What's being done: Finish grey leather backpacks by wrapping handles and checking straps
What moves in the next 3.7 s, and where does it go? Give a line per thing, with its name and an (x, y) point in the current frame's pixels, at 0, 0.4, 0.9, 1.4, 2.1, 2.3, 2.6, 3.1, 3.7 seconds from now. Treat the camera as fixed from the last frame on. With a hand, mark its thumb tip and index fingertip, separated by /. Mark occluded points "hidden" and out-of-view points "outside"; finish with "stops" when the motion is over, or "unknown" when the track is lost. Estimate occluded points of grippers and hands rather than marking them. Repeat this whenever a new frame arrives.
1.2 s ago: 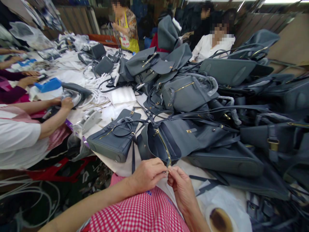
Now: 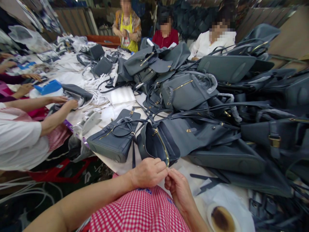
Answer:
grey leather backpack with buckle flap: (162, 140) (163, 140) (163, 140) (164, 145) (166, 147) (162, 148) (165, 148) (162, 145) (157, 145)
left hand: (166, 174)/(161, 176) (156, 170)/(158, 176) (163, 178)/(166, 184) (151, 153)/(153, 154) (147, 140)/(149, 141) (143, 140)/(147, 144) (146, 166)/(158, 158) (160, 157)/(160, 162) (160, 159)/(155, 168)
right hand: (167, 168)/(170, 180) (170, 167)/(171, 175) (170, 167)/(169, 176) (175, 166)/(172, 172) (183, 140)/(179, 133) (182, 141)/(177, 133) (184, 141)/(179, 131) (198, 170)/(194, 165) (195, 196)/(190, 197)

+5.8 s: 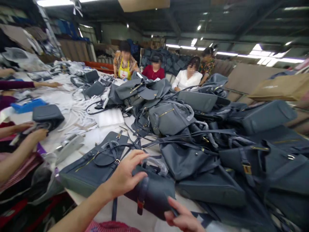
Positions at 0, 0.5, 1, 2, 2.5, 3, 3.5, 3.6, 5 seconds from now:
grey leather backpack with buckle flap: (152, 190) (135, 199) (137, 198) (135, 198) (137, 195) (137, 196) (137, 195) (137, 194) (140, 193)
left hand: (144, 171)/(149, 158) (142, 176)/(143, 173) (141, 189)/(143, 191) (133, 200)/(133, 198) (132, 211)/(134, 205) (133, 217)/(136, 205) (133, 212)/(133, 206) (134, 215)/(134, 206) (137, 207)/(139, 209)

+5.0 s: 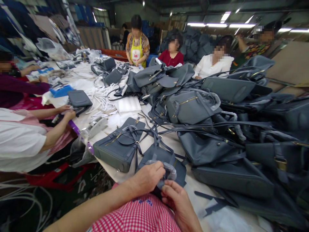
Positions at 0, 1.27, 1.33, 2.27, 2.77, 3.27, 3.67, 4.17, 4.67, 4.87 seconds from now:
grey leather backpack with buckle flap: (163, 166) (170, 171) (172, 169) (168, 167) (165, 165) (161, 164) (162, 165) (158, 169) (158, 177) (158, 178)
sheet of white tissue paper: hidden (199, 212) (199, 212) (185, 221) (176, 227) (150, 201) (148, 193) (131, 194) (125, 212) (122, 216)
left hand: (160, 176)/(162, 178) (174, 162)/(170, 163) (177, 161)/(172, 161) (160, 189)/(160, 187) (164, 187)/(165, 184) (161, 188)/(160, 185) (151, 180)/(152, 174) (132, 202)/(135, 196) (130, 217)/(131, 198) (126, 218)/(124, 204)
right hand: (163, 186)/(163, 185) (164, 200)/(158, 195) (164, 197)/(157, 189) unknown

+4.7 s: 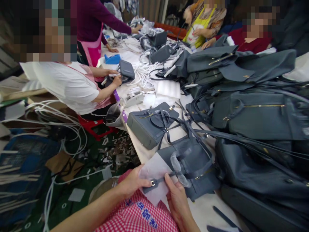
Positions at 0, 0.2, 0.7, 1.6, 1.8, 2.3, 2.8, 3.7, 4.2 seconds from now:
grey leather backpack with buckle flap: (189, 168) (190, 169) (192, 169) (193, 168) (192, 168) (193, 167) (195, 168) (197, 167) (196, 165)
sheet of white tissue paper: (157, 179) (153, 180) (153, 189) (158, 191) (158, 188) (165, 187) (168, 191) (177, 190) (184, 198)
left hand: (153, 184)/(154, 170) (148, 182)/(146, 171) (147, 187)/(146, 182) (147, 189)/(147, 183) (146, 192)/(147, 182) (151, 192)/(151, 189) (155, 189)/(155, 192) (163, 180)/(161, 185) (174, 186)/(170, 183)
right hand: (166, 174)/(164, 171) (161, 186)/(158, 181) (162, 178)/(161, 178) (164, 185)/(164, 182) (164, 184)/(164, 182) (171, 189)/(167, 179) (170, 177)/(171, 188) (176, 181)/(175, 186) (174, 180)/(178, 178)

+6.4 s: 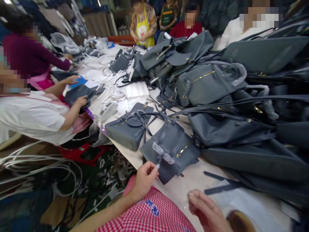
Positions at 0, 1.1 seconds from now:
sheet of white tissue paper: (155, 169) (150, 184)
left hand: (160, 168)/(158, 173) (153, 176)/(152, 175)
right hand: (192, 197)/(198, 208) (152, 176)/(154, 181)

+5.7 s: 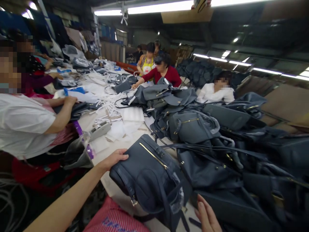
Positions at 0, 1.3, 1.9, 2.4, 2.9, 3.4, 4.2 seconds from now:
grey leather backpack with buckle flap: (151, 175) (152, 182) (155, 186) (150, 184) (149, 187) (149, 183) (158, 178)
left hand: (130, 157)/(134, 156) (147, 156)/(148, 149) (148, 174)/(150, 175) (136, 205)/(143, 202) (139, 208)/(137, 209) (147, 201)/(147, 203) (110, 174)/(121, 164)
right hand: (198, 200)/(195, 196) (183, 182)/(179, 180) (166, 187)/(164, 183) (160, 188)/(159, 187) (159, 190)/(158, 187) (157, 188)/(156, 185) (168, 186)/(168, 181)

